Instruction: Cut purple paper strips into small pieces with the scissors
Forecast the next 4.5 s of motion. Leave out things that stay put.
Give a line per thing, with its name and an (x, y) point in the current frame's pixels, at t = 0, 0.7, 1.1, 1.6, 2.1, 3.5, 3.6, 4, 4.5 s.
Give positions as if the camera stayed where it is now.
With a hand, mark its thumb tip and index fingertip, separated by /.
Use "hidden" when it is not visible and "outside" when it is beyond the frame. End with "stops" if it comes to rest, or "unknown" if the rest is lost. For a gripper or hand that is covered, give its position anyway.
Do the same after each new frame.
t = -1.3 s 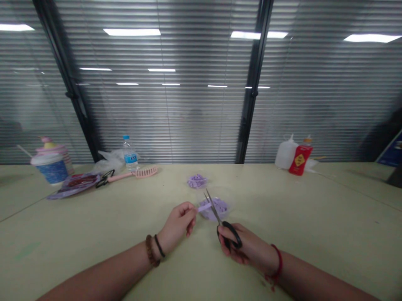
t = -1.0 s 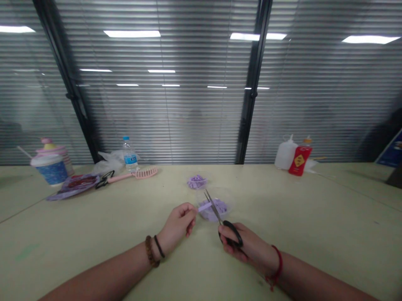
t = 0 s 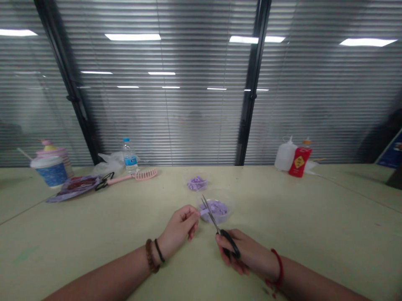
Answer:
purple paper strip: (204, 212) (203, 211) (204, 210) (198, 205) (204, 214) (205, 211) (205, 211) (203, 210) (204, 213)
left hand: (200, 213)/(197, 221) (199, 212)/(197, 219) (199, 212)/(196, 219) (195, 207)/(190, 217) (202, 216)/(194, 226) (202, 213)/(200, 221) (201, 213)/(199, 221) (200, 212)/(198, 220) (202, 215)/(198, 221)

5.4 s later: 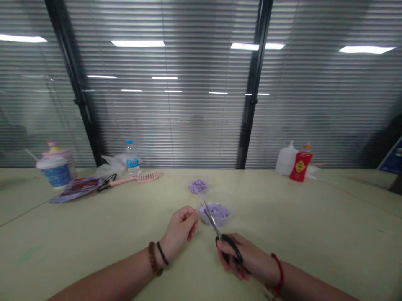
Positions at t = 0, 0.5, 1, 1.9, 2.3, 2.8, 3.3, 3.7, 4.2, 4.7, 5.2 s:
purple paper strip: (202, 211) (206, 218) (205, 217) (204, 217) (204, 216) (205, 218) stops
left hand: (200, 211)/(196, 221) (205, 217)/(201, 225) (205, 217)/(202, 224) (203, 218)/(200, 224) (202, 218)/(199, 225) (203, 219)/(200, 225) (205, 220)/(202, 227) (203, 221)/(201, 226) (204, 220)/(201, 227) (205, 216)/(204, 225) (207, 219)/(202, 227)
right hand: (214, 239)/(222, 262) (211, 248)/(221, 263) (211, 244)/(222, 262) (214, 239)/(223, 263) (213, 242)/(223, 266) (213, 240)/(222, 263) (213, 241)/(222, 263) (211, 242)/(222, 264) (212, 243)/(222, 263) (211, 244)/(221, 257) (212, 246)/(222, 262)

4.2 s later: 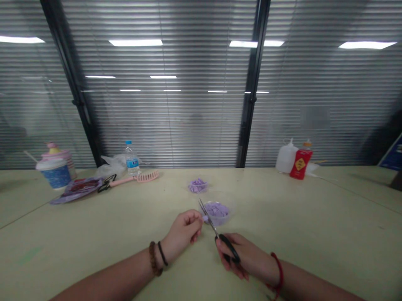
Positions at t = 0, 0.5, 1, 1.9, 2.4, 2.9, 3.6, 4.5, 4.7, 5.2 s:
black-handled scissors: (217, 234) (217, 235) (216, 235) (231, 214) (251, 203) (276, 199) (278, 224) (275, 219) stops
purple paper strip: (205, 218) (206, 217) (205, 220) (197, 199) hidden hidden hidden hidden hidden hidden
purple paper strip: hidden hidden hidden hidden hidden hidden (203, 181) (211, 176) (212, 176) (210, 168)
left hand: (204, 219)/(201, 226) (205, 215)/(204, 223) (206, 218)/(202, 226) (198, 199)/(197, 204) (207, 182)/(207, 184) (202, 184)/(204, 183) (201, 184)/(205, 184) (211, 179)/(209, 181) (209, 180)/(208, 182) (191, 174)/(188, 181)
right hand: (212, 241)/(222, 262) (211, 243)/(221, 256) (212, 245)/(222, 260) (236, 208)/(230, 229) (252, 199)/(242, 210) (270, 211)/(269, 202) (285, 225)/(282, 218) (212, 179)/(213, 175) (219, 175)/(217, 173) (236, 166)/(233, 166)

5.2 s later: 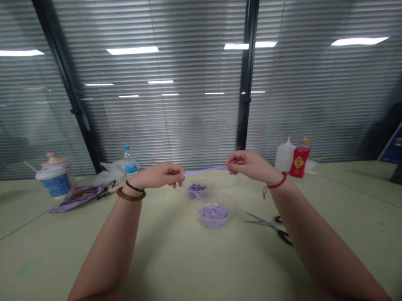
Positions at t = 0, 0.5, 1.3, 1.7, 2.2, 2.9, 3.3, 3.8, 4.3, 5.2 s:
black-handled scissors: (273, 225) (273, 225) (273, 225) (272, 223) (297, 250) (221, 231) (220, 236) (219, 236) (222, 229) (221, 228)
purple paper strip: (205, 171) (202, 177) (180, 242) (173, 249) (176, 245) (196, 209) (195, 208) (204, 222) (203, 213) (205, 217)
right hand: (230, 168)/(228, 168) (235, 168)/(232, 168) (238, 199)/(235, 195) (285, 229)/(282, 225) (312, 262)/(317, 279) (229, 235)/(229, 257) (224, 241)/(228, 261) (223, 243)/(228, 261) (224, 232)/(228, 250) (222, 232)/(228, 249)

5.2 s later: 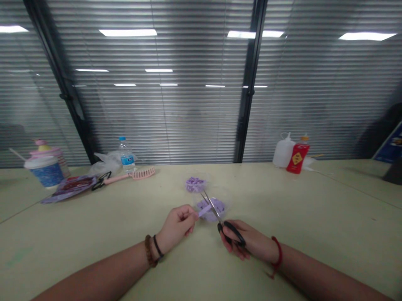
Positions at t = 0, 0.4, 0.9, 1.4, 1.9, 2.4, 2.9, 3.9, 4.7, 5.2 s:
black-handled scissors: (222, 222) (249, 206) (239, 211) (241, 211) (231, 217) (233, 207) (224, 223) stops
purple paper strip: (204, 211) (217, 227) (216, 238) (218, 232) (216, 239) (201, 200) (205, 206) stops
left hand: (198, 213)/(194, 221) (208, 229)/(202, 239) (212, 233)/(207, 241) (215, 237)/(209, 242) (216, 239)/(210, 246) (197, 203)/(194, 211) (202, 208)/(198, 217) stops
right hand: (221, 226)/(227, 242) (229, 216)/(234, 213) (219, 230)/(224, 225) (220, 225)/(226, 221) (215, 239)/(220, 233) (231, 213)/(233, 228) (221, 229)/(227, 247) (220, 227)/(227, 243) (217, 231)/(227, 244) (216, 228)/(227, 242)

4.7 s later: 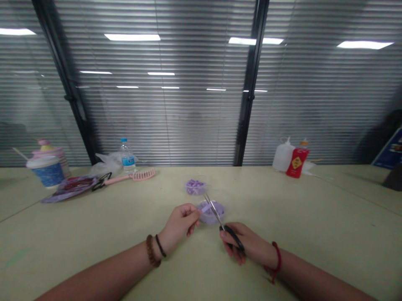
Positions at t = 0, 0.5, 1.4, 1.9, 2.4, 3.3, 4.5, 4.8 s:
right hand: (216, 234)/(226, 247) (216, 231)/(226, 246) (220, 230)/(228, 253) (217, 235)/(224, 250) (217, 232)/(225, 251) (221, 224)/(225, 244) (218, 235)/(227, 248) (217, 236)/(227, 248)

